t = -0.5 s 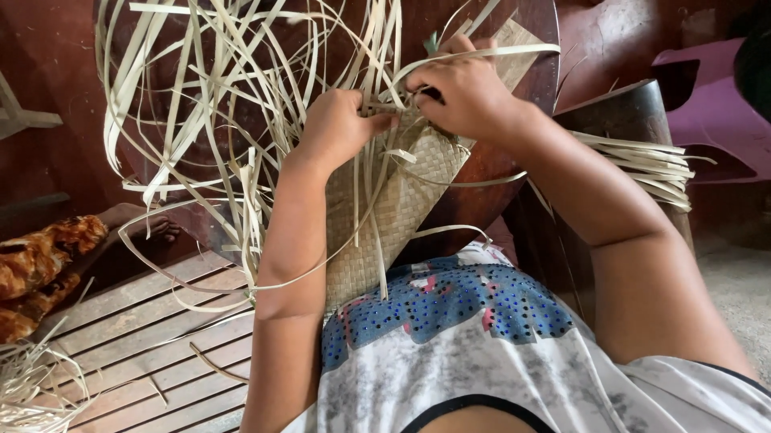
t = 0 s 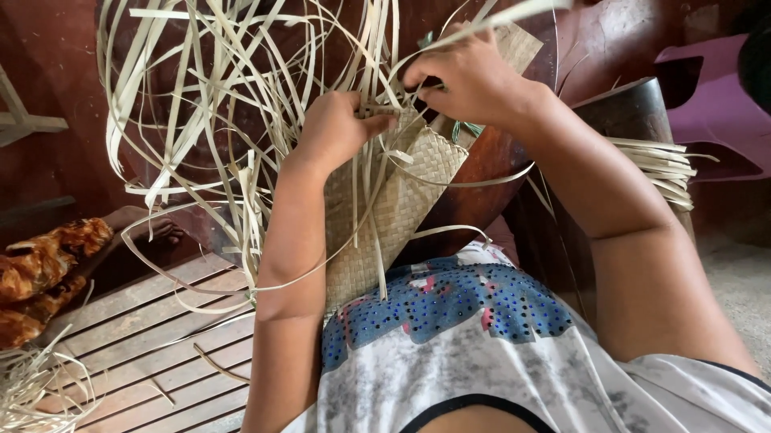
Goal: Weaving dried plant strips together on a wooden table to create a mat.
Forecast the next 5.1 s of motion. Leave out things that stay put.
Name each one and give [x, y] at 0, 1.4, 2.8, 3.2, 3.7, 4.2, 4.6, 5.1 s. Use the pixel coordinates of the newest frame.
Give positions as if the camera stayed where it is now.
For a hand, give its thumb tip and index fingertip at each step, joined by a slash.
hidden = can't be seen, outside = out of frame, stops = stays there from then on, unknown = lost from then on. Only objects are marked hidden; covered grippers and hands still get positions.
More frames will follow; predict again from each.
woven straw mat: [379, 204] [381, 206] [378, 204] [370, 207] [362, 212] [355, 217] [354, 220] [365, 216]
long dried plant strip: [488, 23] [487, 24] [471, 20] [498, 10] stops
thin dried plant strip: hidden hidden hidden hidden [369, 50] [359, 45] [370, 99] [354, 110]
left hand: [395, 122]/[381, 129] [394, 124]/[382, 129] [397, 121]/[362, 101] [360, 105]/[352, 100] [363, 112]/[362, 100] [364, 110]/[354, 111] [362, 101]/[360, 96] [336, 106]/[289, 138]
right hand: [419, 89]/[411, 84] [412, 91]/[416, 92] [555, 25]/[549, 20] [389, 106]/[386, 101] [384, 105]/[381, 105] [381, 109]/[382, 96] [382, 110]/[381, 97] [383, 112]/[387, 102]

